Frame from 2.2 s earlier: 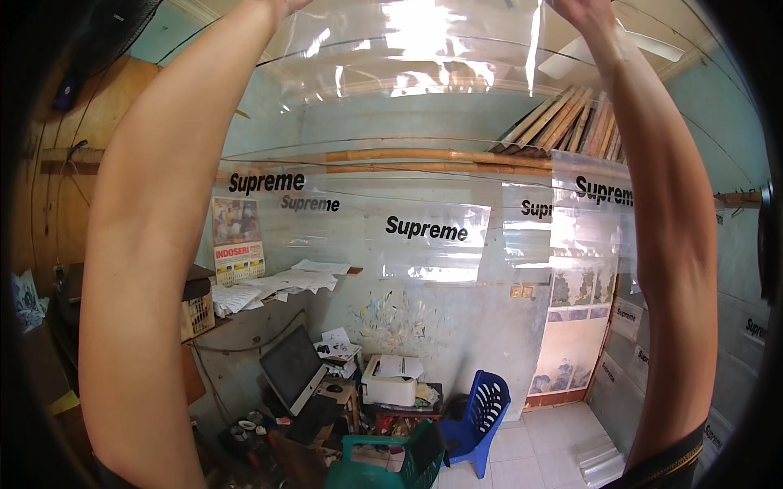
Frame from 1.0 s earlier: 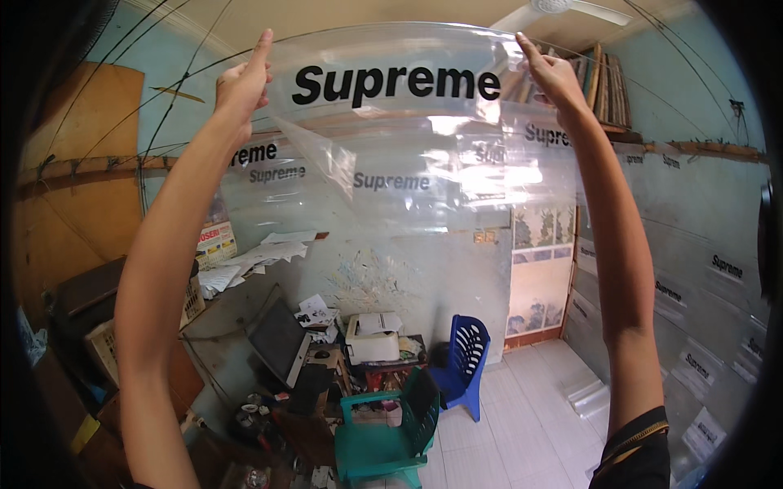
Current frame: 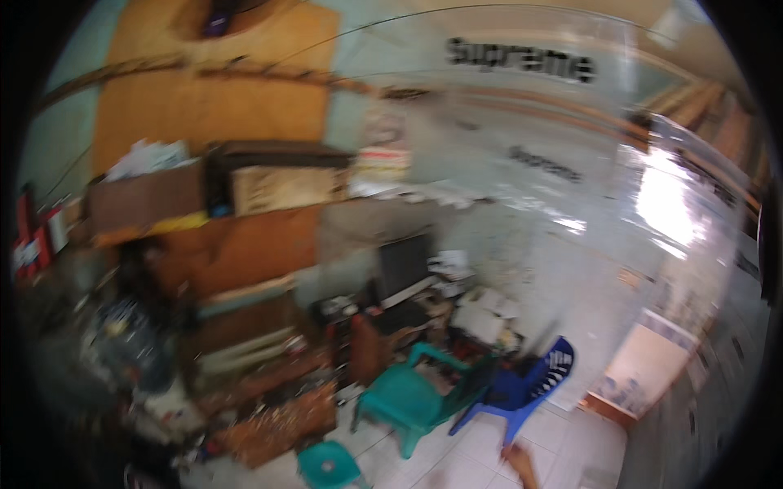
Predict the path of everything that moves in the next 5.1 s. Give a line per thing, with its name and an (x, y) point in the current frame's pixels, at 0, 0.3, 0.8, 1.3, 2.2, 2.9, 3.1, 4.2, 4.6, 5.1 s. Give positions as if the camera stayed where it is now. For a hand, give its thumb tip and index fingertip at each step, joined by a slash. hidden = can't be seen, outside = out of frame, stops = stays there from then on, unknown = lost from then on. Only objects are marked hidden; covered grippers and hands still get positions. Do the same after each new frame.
right hand: (501, 439)/(500, 445) outside outside outside unknown

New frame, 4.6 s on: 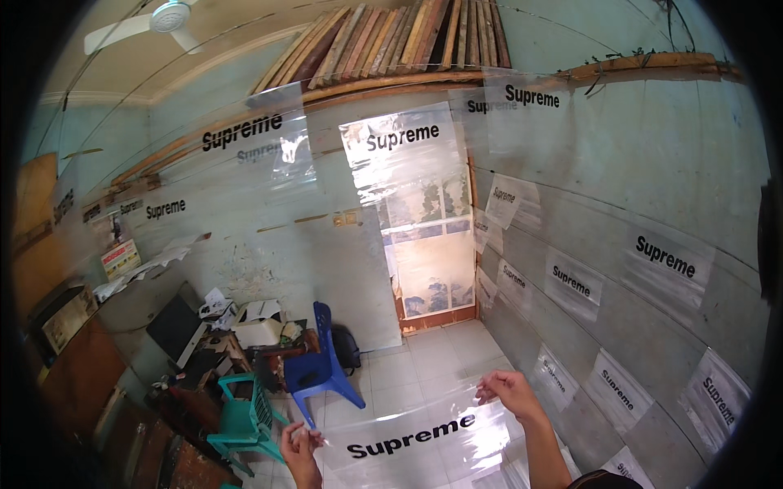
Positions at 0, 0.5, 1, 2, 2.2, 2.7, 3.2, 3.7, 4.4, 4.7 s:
clear plastic bag with Supreme print: (416, 456) (440, 250) outside (423, 83) (426, 99) (431, 98) (431, 98) hidden hidden hidden
left hand: (304, 430)/(303, 424) (300, 227)/(295, 214) outside outside outside (291, 65)/(284, 71) outside unknown
right hand: (484, 382)/(479, 384) (546, 181)/(535, 182) outside outside/(543, 8) (528, 11)/(542, 31) (584, 74)/(575, 72) (451, 435)/(453, 432) outside unknown

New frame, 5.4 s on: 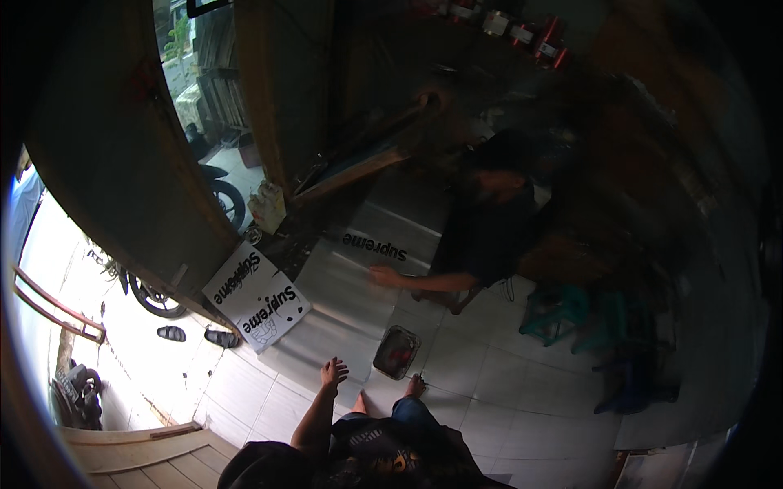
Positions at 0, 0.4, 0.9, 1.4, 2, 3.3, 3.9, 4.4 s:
clear plastic bag with Supreme print: (369, 265) (369, 265) (355, 324) (336, 351) (317, 356) (412, 329) (560, 399) (597, 419)
left hand: (335, 355)/(341, 359) (319, 332)/(327, 333) (322, 319)/(325, 320) (318, 331)/(317, 329) (312, 361)/(307, 357) (294, 314)/(264, 280) (548, 322)/(546, 324) (605, 354)/(601, 360)
right hand: (430, 425)/(431, 423) (446, 435)/(445, 434) (450, 416)/(451, 420) (319, 336)/(305, 323) (312, 351)/(309, 341) (528, 342)/(521, 337) (636, 420)/(632, 418) (644, 444)/(640, 442)

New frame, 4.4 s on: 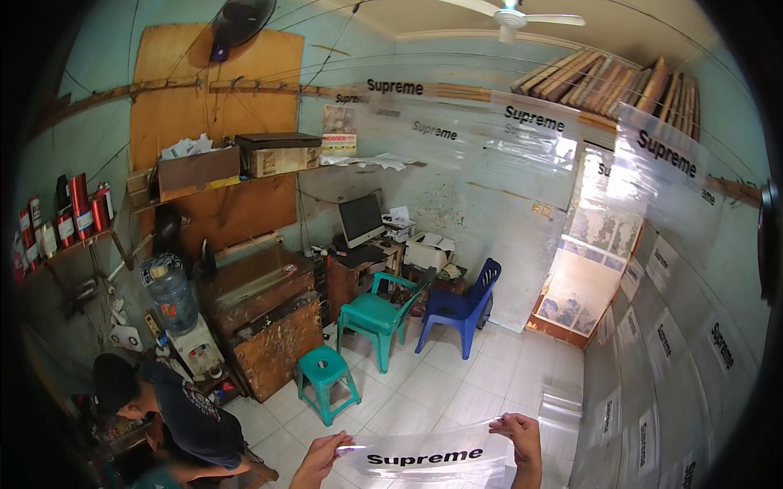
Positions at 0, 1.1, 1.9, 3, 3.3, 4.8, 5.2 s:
clear plastic bag with Supreme print: (426, 466) (309, 314) (291, 215) (320, 66) (333, 76) (323, 97) (314, 109)
left hand: (342, 434)/(350, 438) (253, 299)/(263, 304) (247, 182)/(259, 182) (252, 38)/(260, 27) (269, 40)/(280, 35) (261, 63)/(266, 64) (264, 72)/(266, 76)
right hand: (505, 417)/(499, 420) (364, 282)/(358, 289) (348, 181)/(347, 190) (317, 2)/outside (341, 18)/(335, 8) (330, 32)/(332, 36) (316, 56)/(335, 44)

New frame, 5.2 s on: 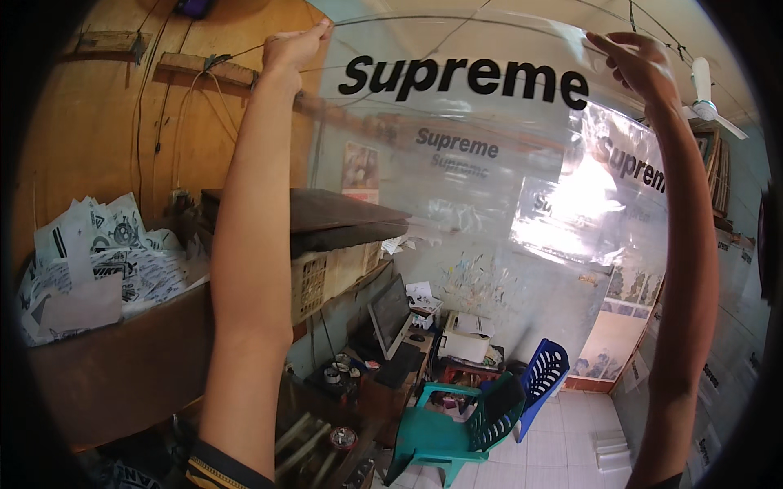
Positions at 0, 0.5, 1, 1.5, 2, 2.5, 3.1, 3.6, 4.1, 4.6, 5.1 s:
clear plastic bag with Supreme print: (459, 156) (456, 188) (625, 197) stops
left hand: (327, 23)/(325, 37) (321, 44)/(327, 79) (299, 152)/(305, 176) (383, 392)/(406, 381) outside unknown
right hand: (587, 39)/(610, 40) (618, 83)/(650, 99) (610, 228)/(605, 211) (664, 301)/(630, 256) outside unknown

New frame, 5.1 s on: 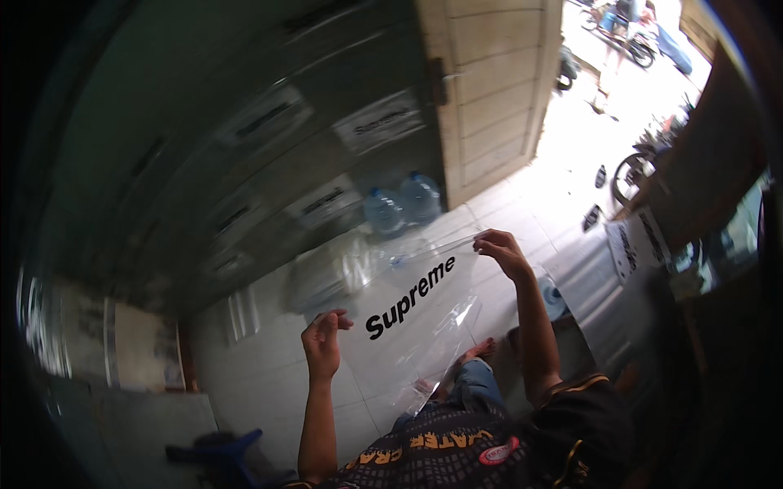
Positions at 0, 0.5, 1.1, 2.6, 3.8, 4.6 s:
clear plastic bag with Supreme print: (418, 318) (263, 362) (227, 396) (177, 435) hidden hidden
left hand: (334, 316)/(344, 316) (234, 415)/(231, 409) (255, 453)/(259, 457) outside unknown
right hand: (480, 245)/(476, 242) (281, 266)/(279, 263) (195, 321)/(196, 322) (154, 342)/(154, 336) unknown

